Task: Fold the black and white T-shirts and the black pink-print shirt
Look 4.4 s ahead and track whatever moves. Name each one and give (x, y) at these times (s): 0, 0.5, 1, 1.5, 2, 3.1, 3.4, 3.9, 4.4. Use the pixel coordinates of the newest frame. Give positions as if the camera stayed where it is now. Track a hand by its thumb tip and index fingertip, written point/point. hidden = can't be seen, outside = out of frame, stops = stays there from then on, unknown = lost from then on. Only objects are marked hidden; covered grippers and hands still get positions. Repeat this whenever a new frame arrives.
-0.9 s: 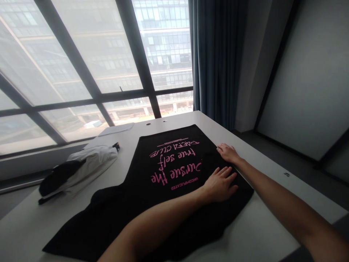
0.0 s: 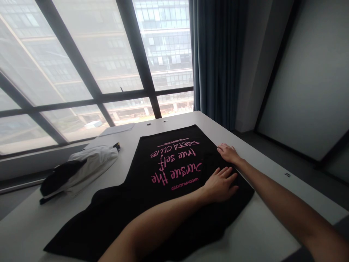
left hand: (240, 189)/(239, 174) (240, 192)/(243, 181) (245, 206)/(258, 203) (247, 204)/(253, 204) (247, 206)/(252, 205) (246, 201)/(251, 201) (247, 203)/(250, 204) (246, 198)/(254, 190) (247, 206)/(254, 201)

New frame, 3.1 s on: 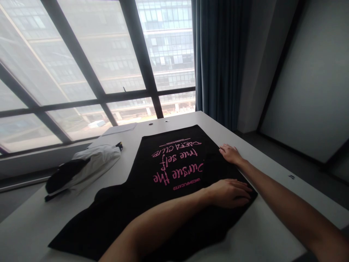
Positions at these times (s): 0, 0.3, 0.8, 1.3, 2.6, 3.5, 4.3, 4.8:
left hand: (248, 203)/(254, 203) (249, 205)/(253, 205) (249, 199)/(256, 192) (249, 207)/(257, 202) (249, 207)/(256, 205) stops
right hand: (220, 149)/(219, 147) (220, 149)/(219, 147) (220, 149)/(219, 147) (220, 150)/(219, 147) (219, 153)/(212, 157) (219, 144)/(212, 148) (221, 141)/(213, 146) (231, 137)/(224, 139)

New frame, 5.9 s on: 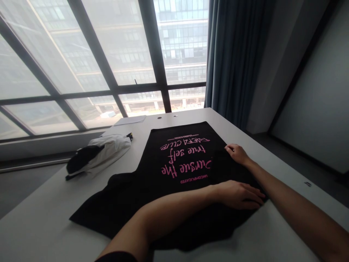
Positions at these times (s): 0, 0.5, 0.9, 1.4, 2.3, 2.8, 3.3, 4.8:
black T-shirt with pink print: (183, 171) (183, 171) (183, 171) (183, 171) (184, 171) (180, 172) (178, 175) (173, 178)
left hand: (258, 209)/(265, 208) (258, 208)/(265, 208) (250, 186)/(252, 185) (245, 185)/(246, 177) (230, 173)/(233, 171) (140, 158)/(142, 154) (117, 180)/(113, 177) (134, 168)/(142, 162)
right hand: (225, 147)/(224, 149) (227, 146)/(228, 151) (227, 146)/(226, 149) (226, 145)/(225, 147) (223, 145)/(219, 147) (187, 149)/(185, 152) (148, 171)/(146, 174) (152, 169)/(149, 167)

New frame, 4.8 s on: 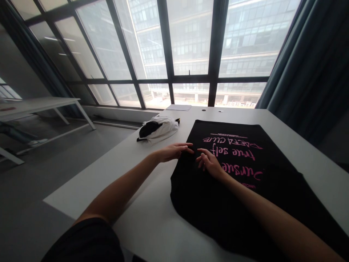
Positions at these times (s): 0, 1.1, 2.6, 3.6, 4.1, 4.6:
left hand: (189, 148)/(193, 145) (180, 190)/(176, 184) (185, 159)/(186, 150) (195, 179)/(197, 162) (197, 180)/(198, 162) (198, 178)/(201, 163)
right hand: (201, 154)/(197, 151) (203, 162)/(199, 156) (193, 170)/(190, 159) (206, 160)/(200, 151) (205, 167)/(204, 160) (211, 171)/(204, 153)

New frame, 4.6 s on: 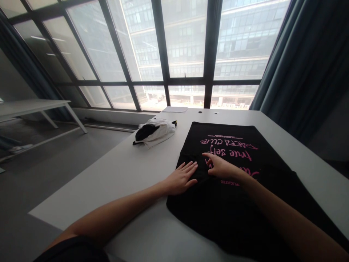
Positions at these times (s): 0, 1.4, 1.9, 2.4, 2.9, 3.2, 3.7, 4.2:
left hand: (197, 181)/(200, 165) (191, 167)/(196, 159) (188, 164)/(187, 154) (185, 162)/(185, 153) (186, 161)/(186, 151) (191, 168)/(192, 157) (191, 168)/(192, 157) (193, 169)/(195, 159)
right hand: (211, 173)/(202, 155) (200, 167)/(193, 159) stops

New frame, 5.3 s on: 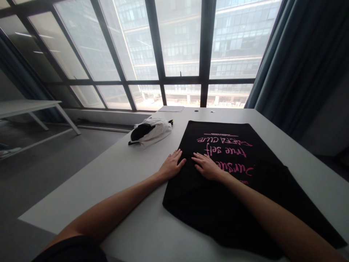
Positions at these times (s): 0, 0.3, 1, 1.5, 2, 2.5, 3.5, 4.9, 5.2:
left hand: (185, 160)/(184, 151) (188, 167)/(188, 154) (191, 178)/(193, 164) (197, 193)/(200, 172) (197, 201)/(209, 188) (195, 207)/(210, 197) (185, 164)/(185, 153) (191, 175)/(195, 159) (191, 173)/(192, 158)

